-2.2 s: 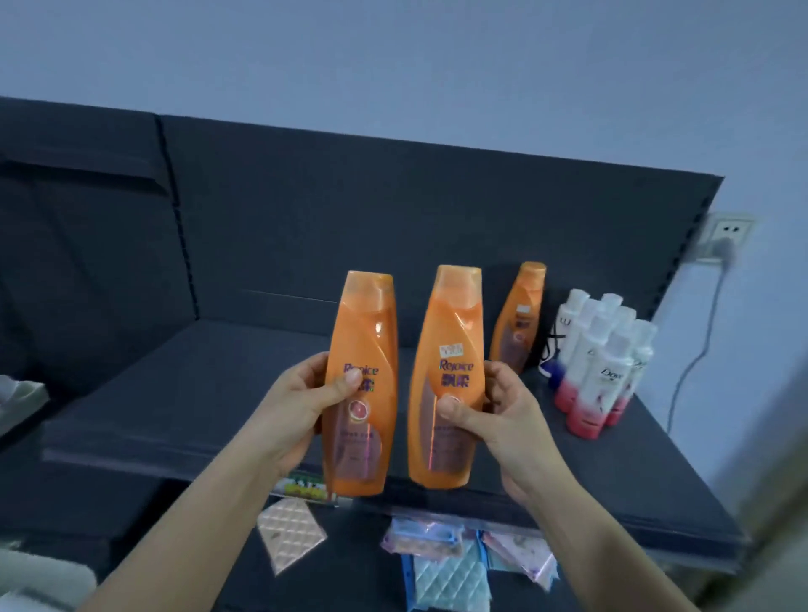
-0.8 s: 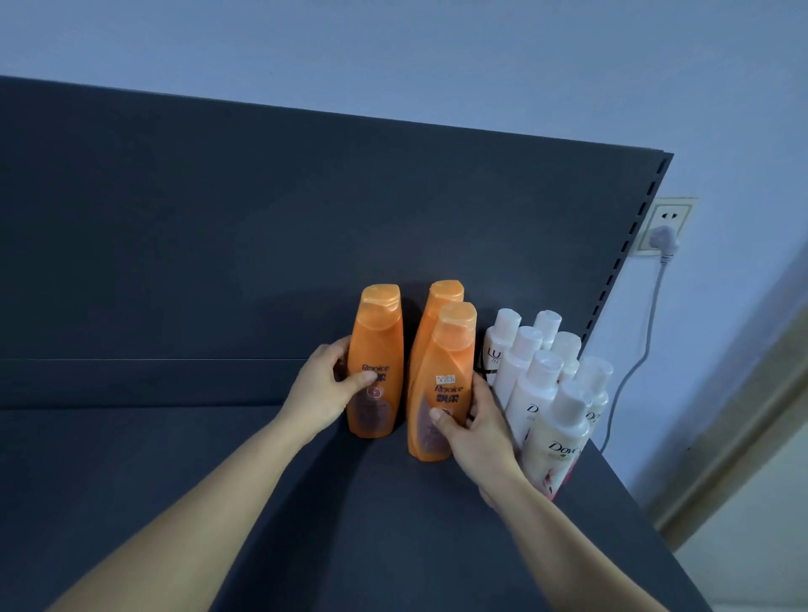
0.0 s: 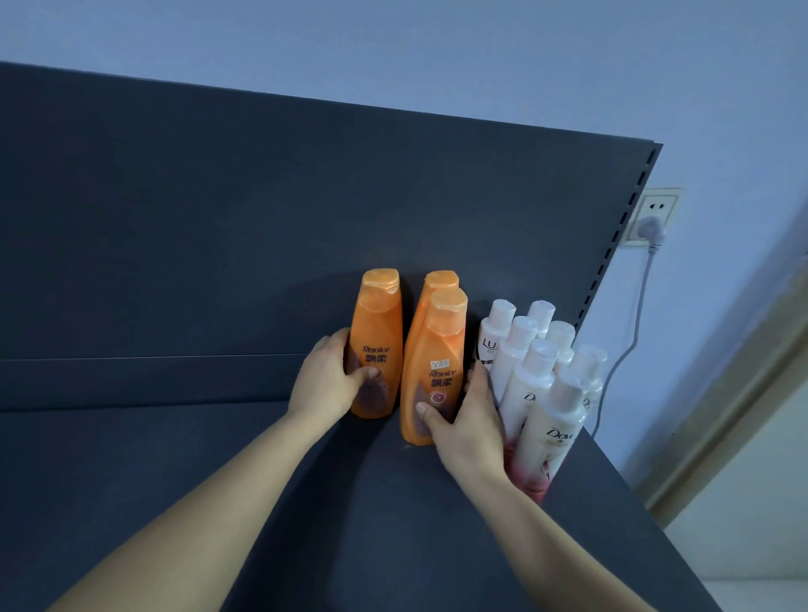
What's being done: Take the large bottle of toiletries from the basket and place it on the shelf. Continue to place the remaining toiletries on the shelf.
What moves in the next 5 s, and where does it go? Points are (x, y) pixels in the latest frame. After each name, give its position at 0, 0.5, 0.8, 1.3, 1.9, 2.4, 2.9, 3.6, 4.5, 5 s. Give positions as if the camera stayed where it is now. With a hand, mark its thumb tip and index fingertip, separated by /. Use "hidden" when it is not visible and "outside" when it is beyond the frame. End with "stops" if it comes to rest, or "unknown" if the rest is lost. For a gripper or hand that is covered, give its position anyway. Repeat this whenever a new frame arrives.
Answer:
left hand: (380, 365)/(361, 336) (278, 449)/(252, 395) outside unknown
right hand: (416, 403)/(468, 362) (381, 468)/(409, 395) outside/(248, 524) outside unknown

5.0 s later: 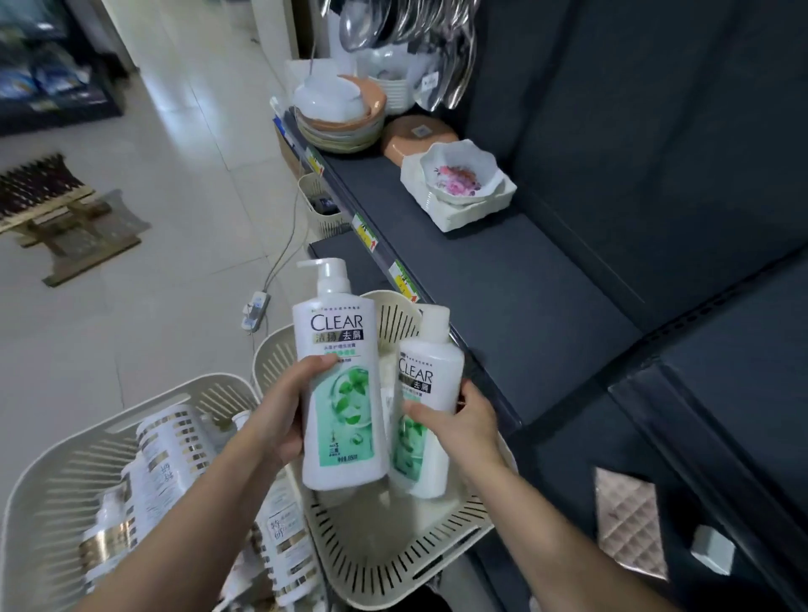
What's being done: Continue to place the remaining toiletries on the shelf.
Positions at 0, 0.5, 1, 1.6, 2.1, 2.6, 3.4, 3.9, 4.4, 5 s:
white and green CLEAR pump bottle: (338, 382) (458, 292) outside outside outside outside outside outside stops
white and green CLEAR pump bottle: (424, 406) (601, 331) outside outside outside outside outside outside stops
left hand: (345, 363)/(356, 360) (508, 306)/(502, 263) unknown
right hand: (403, 411)/(431, 391) (582, 344)/(626, 291) outside unknown

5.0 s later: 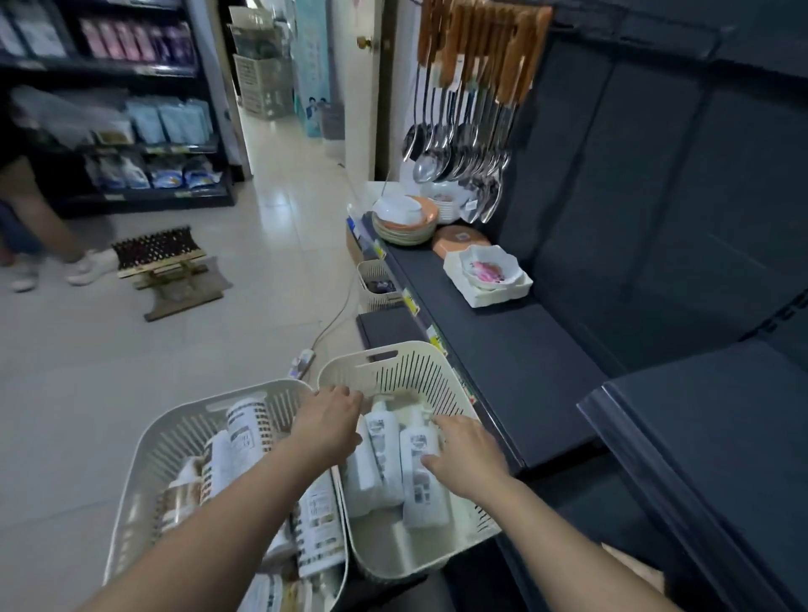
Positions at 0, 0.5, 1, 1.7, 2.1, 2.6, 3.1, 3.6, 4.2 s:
white and green CLEAR pump bottle: (360, 467) (360, 467) (356, 449) (375, 456) (391, 443) (385, 444) (458, 449) outside hidden
white and green CLEAR pump bottle: (423, 472) (423, 472) (423, 471) (422, 472) (439, 457) (451, 450) (568, 486) outside hidden
left hand: (359, 432)/(356, 402) (387, 457)/(356, 423) (383, 457)/(338, 433) (396, 441)/(369, 441) (396, 446)/(400, 431) (393, 449)/(408, 446) (456, 473)/(488, 459) outside outside
right hand: (423, 452)/(432, 422) (422, 465)/(427, 453) (407, 469)/(418, 471) (404, 463)/(408, 468) (444, 426)/(422, 447) (473, 400)/(434, 425) (552, 462)/(557, 438) outside unknown

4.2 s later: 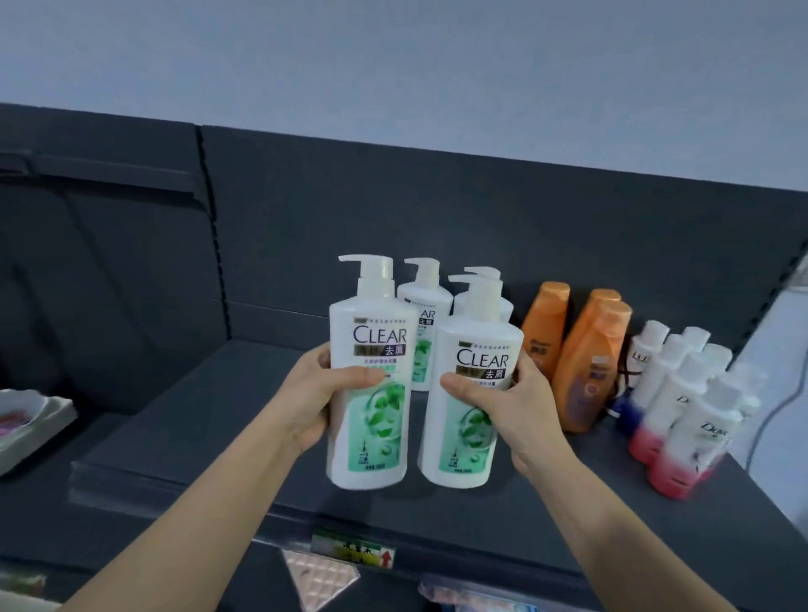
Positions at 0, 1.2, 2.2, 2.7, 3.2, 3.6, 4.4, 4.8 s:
white and green CLEAR pump bottle: (371, 382) (420, 352) (397, 377) stops
white and green CLEAR pump bottle: (470, 391) (487, 374) (472, 381) stops
left hand: (381, 386)/(383, 355) (419, 365)/(415, 326) (120, 481)/(98, 442) outside outside outside outside outside
right hand: (440, 388)/(472, 359) (456, 375)/(492, 344) (230, 448)/(230, 392) outside outside outside outside outside

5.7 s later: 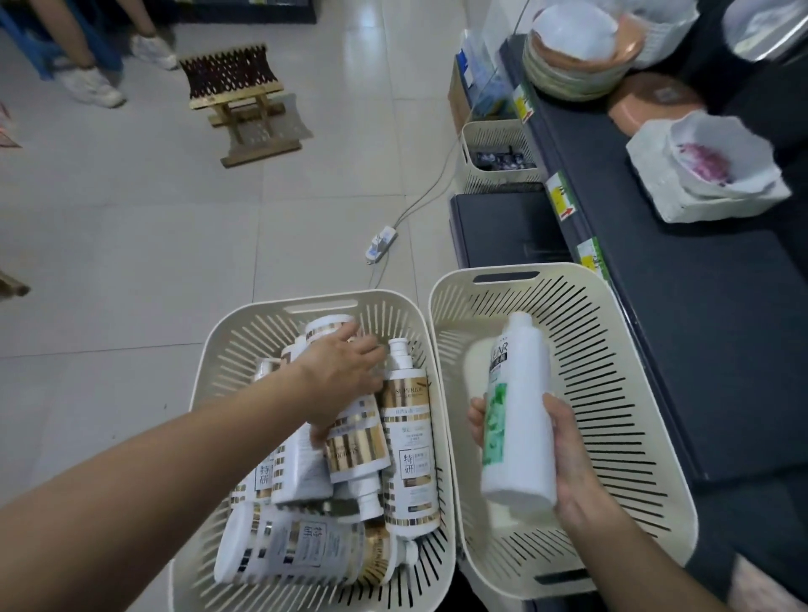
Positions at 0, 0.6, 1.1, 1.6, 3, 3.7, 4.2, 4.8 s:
white and green CLEAR pump bottle: (518, 414) (551, 394) (674, 469) hidden hidden hidden hidden hidden
white pump bottle with gold stripes: (347, 410) (337, 426) (392, 490) hidden hidden hidden hidden hidden
left hand: (329, 444)/(389, 373) (308, 461)/(329, 404) (434, 438)/(431, 392) unknown
right hand: (526, 395)/(487, 394) (599, 384)/(525, 360) (778, 499)/(651, 411) unknown

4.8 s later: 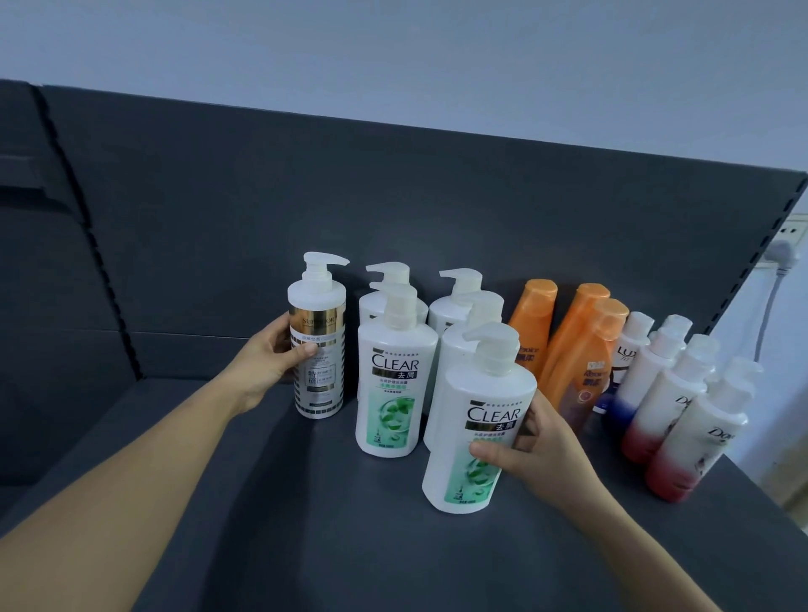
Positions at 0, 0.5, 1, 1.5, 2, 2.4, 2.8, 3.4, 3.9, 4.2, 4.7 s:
left hand: (317, 346)/(320, 324) (301, 362)/(279, 333) outside unknown
right hand: (473, 456)/(489, 401) (522, 410)/(559, 344) outside/(161, 563) outside unknown

